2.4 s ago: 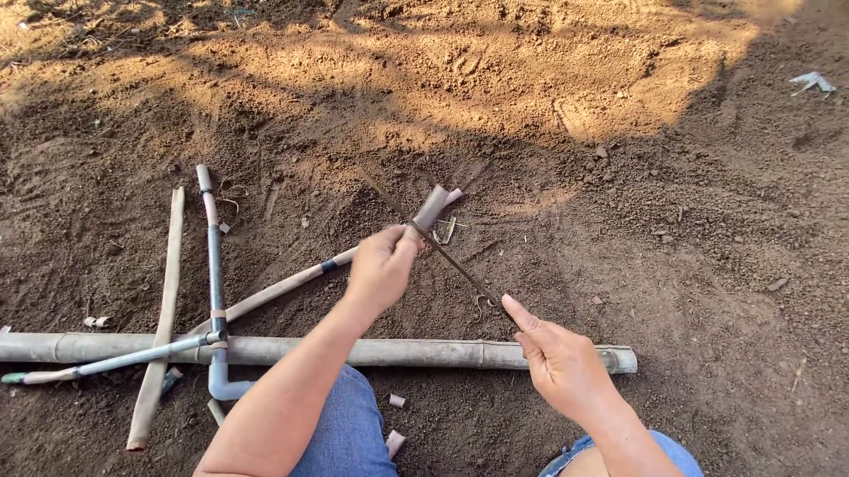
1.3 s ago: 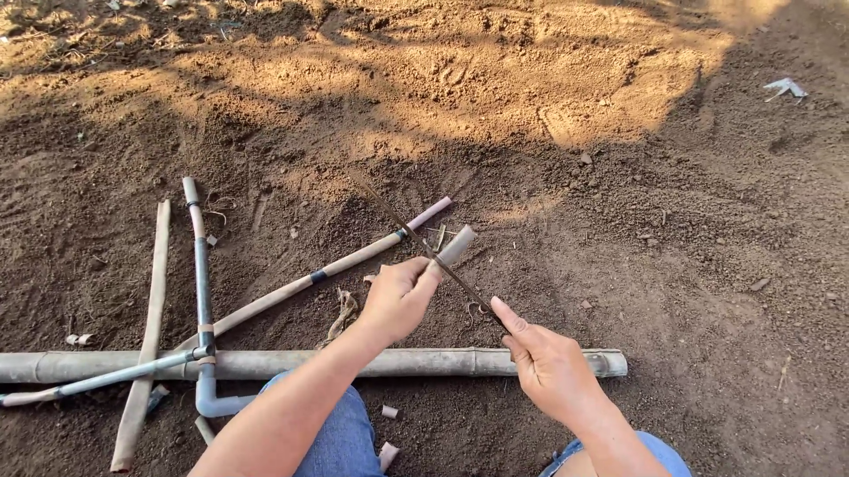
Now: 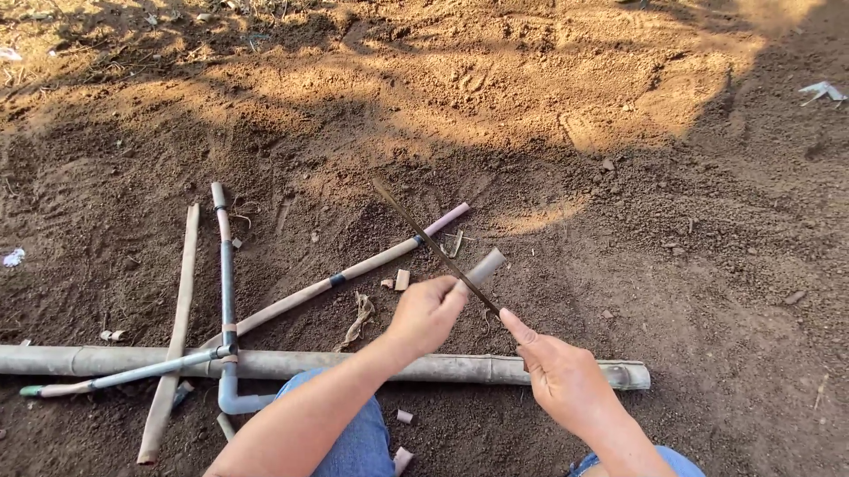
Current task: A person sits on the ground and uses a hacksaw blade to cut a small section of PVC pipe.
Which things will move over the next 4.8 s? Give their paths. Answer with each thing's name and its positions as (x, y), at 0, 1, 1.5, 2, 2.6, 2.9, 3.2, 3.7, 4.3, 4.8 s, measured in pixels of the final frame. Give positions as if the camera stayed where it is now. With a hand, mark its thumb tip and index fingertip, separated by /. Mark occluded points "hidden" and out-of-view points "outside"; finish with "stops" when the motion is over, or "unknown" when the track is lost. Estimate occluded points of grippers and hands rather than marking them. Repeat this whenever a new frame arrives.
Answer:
short gray PVC pipe: (471, 278) (470, 269) (489, 259) (463, 245) (441, 226) (419, 232) (419, 234) (444, 243) (441, 232) (441, 234)
hacksaw blade: (442, 253) (445, 250) (475, 243) (480, 235) (465, 250) (470, 235) (483, 234) (457, 257) stops
left hand: (456, 284)/(464, 295) (459, 278)/(468, 289) (478, 272)/(487, 280) (460, 265)/(460, 252) (430, 239)/(450, 249) (409, 232)/(430, 250) (410, 239)/(417, 267) (429, 249)/(453, 265) (430, 246)/(439, 257) (430, 252)/(434, 259)
right hand: (529, 356)/(506, 312) (529, 353)/(507, 309) (540, 350)/(527, 307) (548, 352)/(538, 308) (542, 356)/(530, 317) (545, 358)/(539, 318) (551, 361)/(548, 320) (541, 361)/(528, 328) (541, 357)/(527, 324) (540, 358)/(523, 322)

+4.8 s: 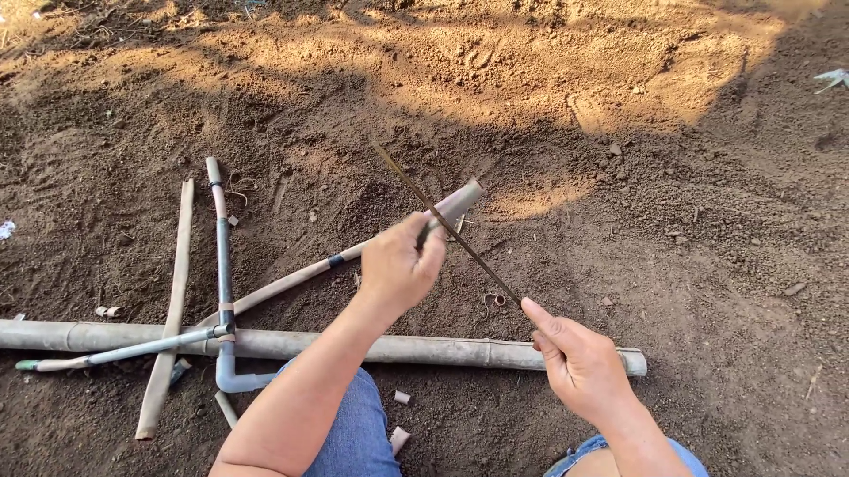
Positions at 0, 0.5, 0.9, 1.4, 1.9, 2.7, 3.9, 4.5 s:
short gray PVC pipe: (444, 213) (441, 211) (443, 213) (443, 217) (428, 206) (415, 199) (463, 240) (425, 209)
left hand: (433, 232)/(436, 239) (428, 226)/(424, 234) (434, 231)/(429, 242) (432, 233)/(426, 232) (419, 223)/(412, 230) (404, 217)/(392, 220) (439, 242)/(426, 250) (422, 228)/(411, 235)

